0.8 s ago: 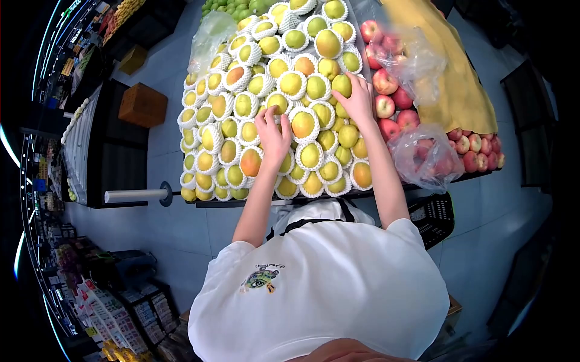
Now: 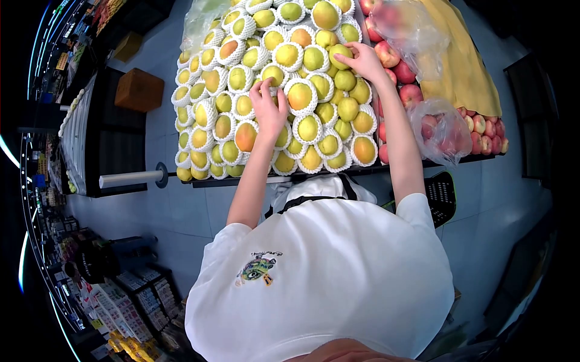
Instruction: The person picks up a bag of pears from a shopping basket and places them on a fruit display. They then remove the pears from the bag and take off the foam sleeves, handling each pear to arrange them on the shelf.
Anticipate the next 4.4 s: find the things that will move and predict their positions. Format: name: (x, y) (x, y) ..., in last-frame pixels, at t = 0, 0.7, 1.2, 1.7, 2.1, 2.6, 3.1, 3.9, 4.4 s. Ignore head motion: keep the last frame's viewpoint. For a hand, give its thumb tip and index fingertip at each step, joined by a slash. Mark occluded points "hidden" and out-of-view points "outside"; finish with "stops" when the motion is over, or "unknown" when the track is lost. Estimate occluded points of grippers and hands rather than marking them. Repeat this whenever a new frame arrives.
left hand: (280, 91)/(270, 79) (281, 90)/(268, 78) (301, 60)/(277, 41) (301, 65)/(276, 45) (300, 65)/(275, 45) (302, 66)/(276, 45) (300, 66)/(275, 46) (275, 127)/(263, 115) (258, 144)/(229, 133)
right hand: (334, 57)/(342, 48) (343, 67)/(356, 54) (342, 75)/(351, 57) (336, 36)/(348, 21) (308, 21)/(324, 0) (307, 23)/outside (307, 22)/(326, 1) (289, 120)/(296, 95) (290, 137)/(305, 107)

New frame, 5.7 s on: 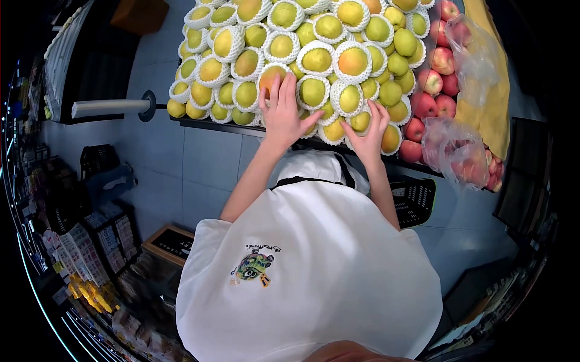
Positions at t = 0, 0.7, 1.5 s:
left hand: (319, 110)/(289, 77) (341, 121)/(331, 96) (343, 117)/(361, 99)

